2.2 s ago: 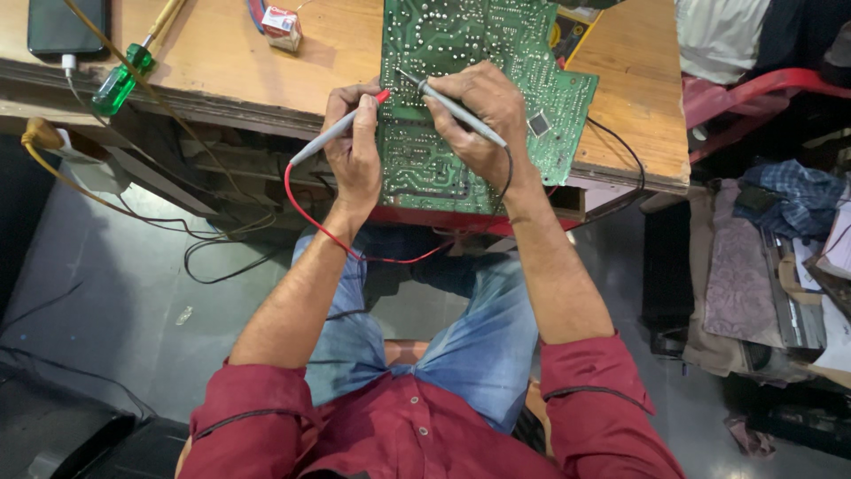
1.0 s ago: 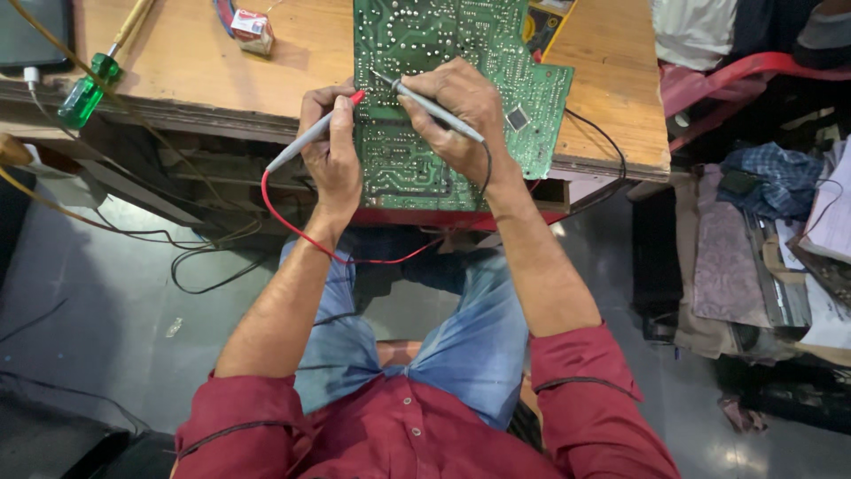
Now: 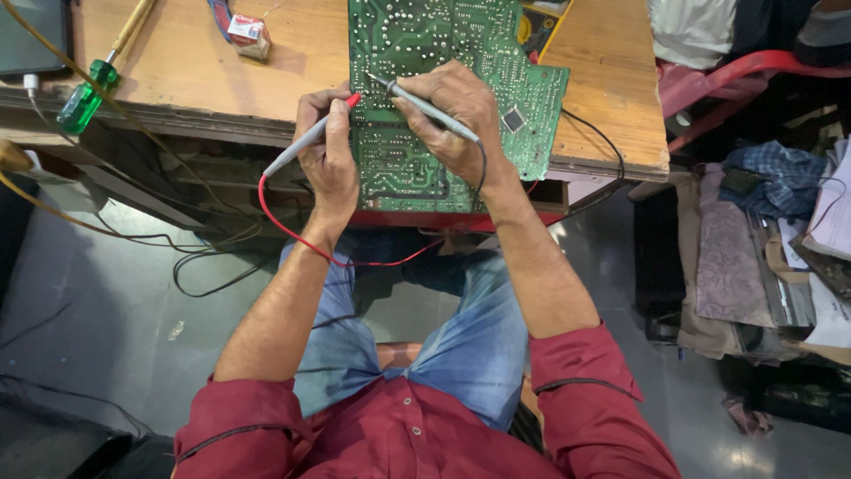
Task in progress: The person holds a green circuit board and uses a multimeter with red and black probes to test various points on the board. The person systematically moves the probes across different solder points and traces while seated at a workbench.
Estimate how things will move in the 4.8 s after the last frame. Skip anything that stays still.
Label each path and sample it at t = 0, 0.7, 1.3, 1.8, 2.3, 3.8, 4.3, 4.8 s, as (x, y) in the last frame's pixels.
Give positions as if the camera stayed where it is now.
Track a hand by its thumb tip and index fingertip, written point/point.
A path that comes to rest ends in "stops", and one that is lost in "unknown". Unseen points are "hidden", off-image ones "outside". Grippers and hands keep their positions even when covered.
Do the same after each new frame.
left hand: (336, 105)/(343, 98) (336, 105)/(343, 100) (340, 104)/(347, 96) (341, 100)/(347, 89) (351, 96)/(352, 81) stops
right hand: (397, 103)/(399, 84) (396, 103)/(398, 86) (405, 103)/(404, 91) (404, 110)/(405, 101) stops

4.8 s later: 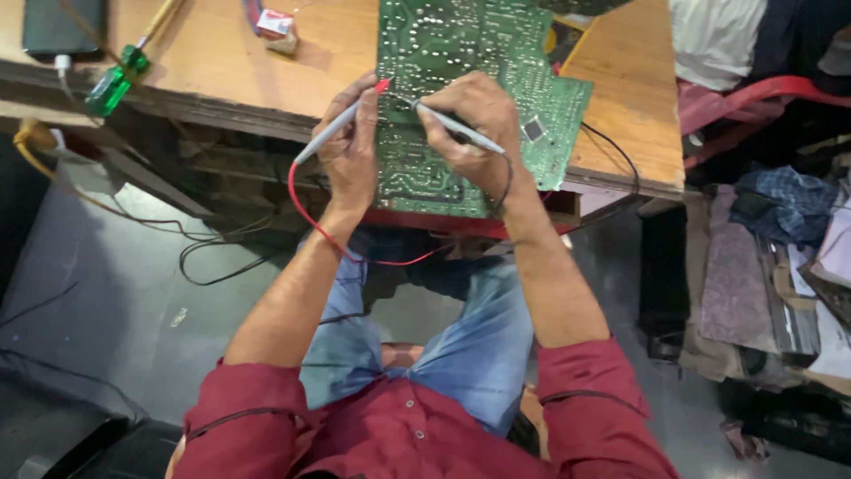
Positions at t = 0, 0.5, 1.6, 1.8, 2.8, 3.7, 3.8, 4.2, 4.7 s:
grey multimeter probe with red tip and lead: (340, 122) (338, 123) (343, 122) (343, 122) (335, 120) (331, 61) (328, 58) (334, 67) (333, 70)
grey multimeter probe with black lead: (456, 126) (455, 127) (458, 127) (458, 127) (468, 122) (465, 95) (461, 90) stops
left hand: (372, 97)/(372, 81) (369, 95)/(369, 79) (373, 96)/(373, 79) (374, 97)/(374, 80) (360, 96)/(364, 77) (355, 44)/(366, 25) (353, 41)/(366, 25) (357, 49)/(368, 30) (357, 51)/(369, 32)
right hand: (424, 114)/(427, 105) (423, 116)/(428, 104) (424, 113)/(428, 105) (426, 114)/(428, 106) (437, 106)/(440, 95) (437, 76)/(439, 58) (433, 73)/(435, 54) (431, 67)/(434, 48) (435, 66)/(438, 45)

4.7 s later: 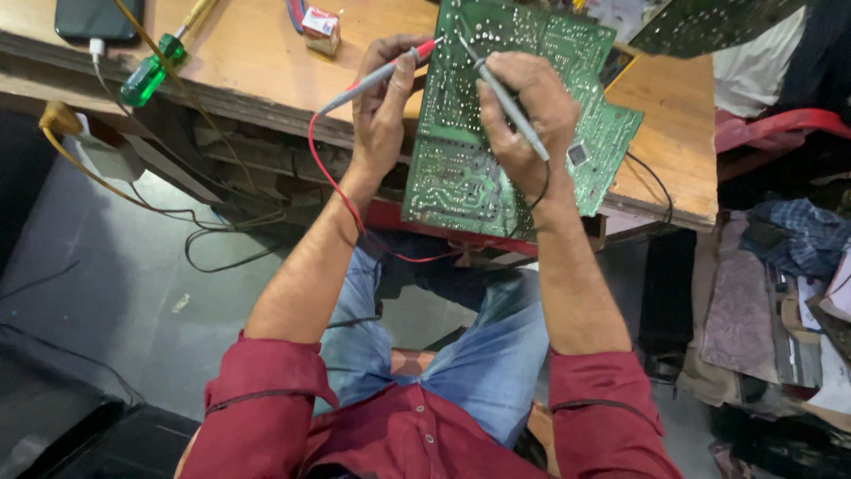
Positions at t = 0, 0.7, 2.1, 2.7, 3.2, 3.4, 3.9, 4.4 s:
grey multimeter probe with red tip and lead: (376, 77) (335, 103) (379, 204) (364, 233) (377, 227) (386, 219) (394, 211) (395, 208)
grey multimeter probe with black lead: (509, 105) (565, 196) (478, 245) (474, 269) (509, 243) (517, 234) (509, 222) (507, 212)
green circuit board: (513, 117) (514, 134) (513, 152) stops
left hand: (404, 60)/(417, 41) (369, 90)/(380, 92) (411, 187)/(408, 169) (395, 205)/(389, 189) (409, 207)/(398, 188) (415, 201)/(406, 182) (423, 194)/(414, 175) (425, 193)/(416, 174)
right hand: (485, 83)/(492, 64) (548, 170)/(557, 158) (465, 222)/(476, 211) (457, 245)/(464, 233) (490, 221)/(502, 205) (499, 213)/(505, 203) (486, 199)/(491, 191) (482, 190)/(487, 182)

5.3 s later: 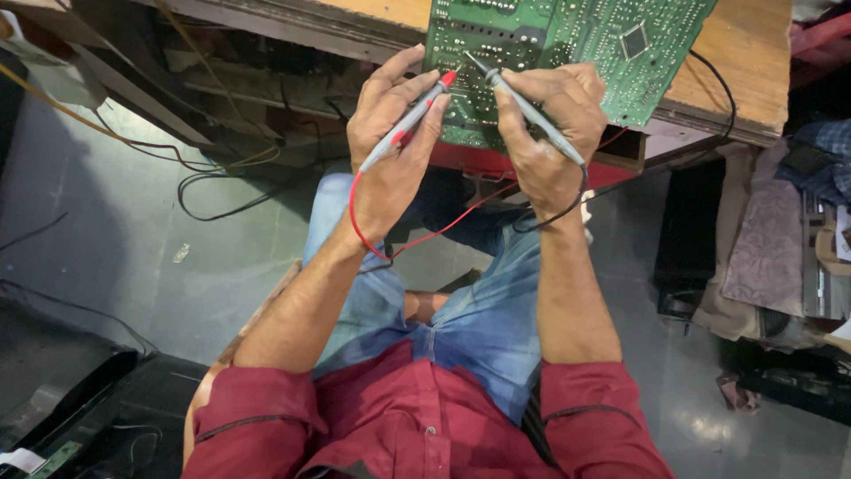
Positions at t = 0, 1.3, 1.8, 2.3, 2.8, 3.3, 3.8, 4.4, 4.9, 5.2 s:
grey multimeter probe with red tip and lead: (408, 121) (406, 120) (410, 118) (411, 119) (410, 120) (408, 122) (409, 120) (410, 106) (408, 101) (402, 99)
left hand: (442, 101)/(433, 73) (437, 100)/(432, 75) (442, 101)/(435, 75) (445, 100)/(436, 74) (443, 101)/(436, 75) (443, 102)/(436, 74) (443, 100)/(436, 72) (444, 87)/(439, 63) (441, 85)/(438, 60) (435, 83)/(434, 60)

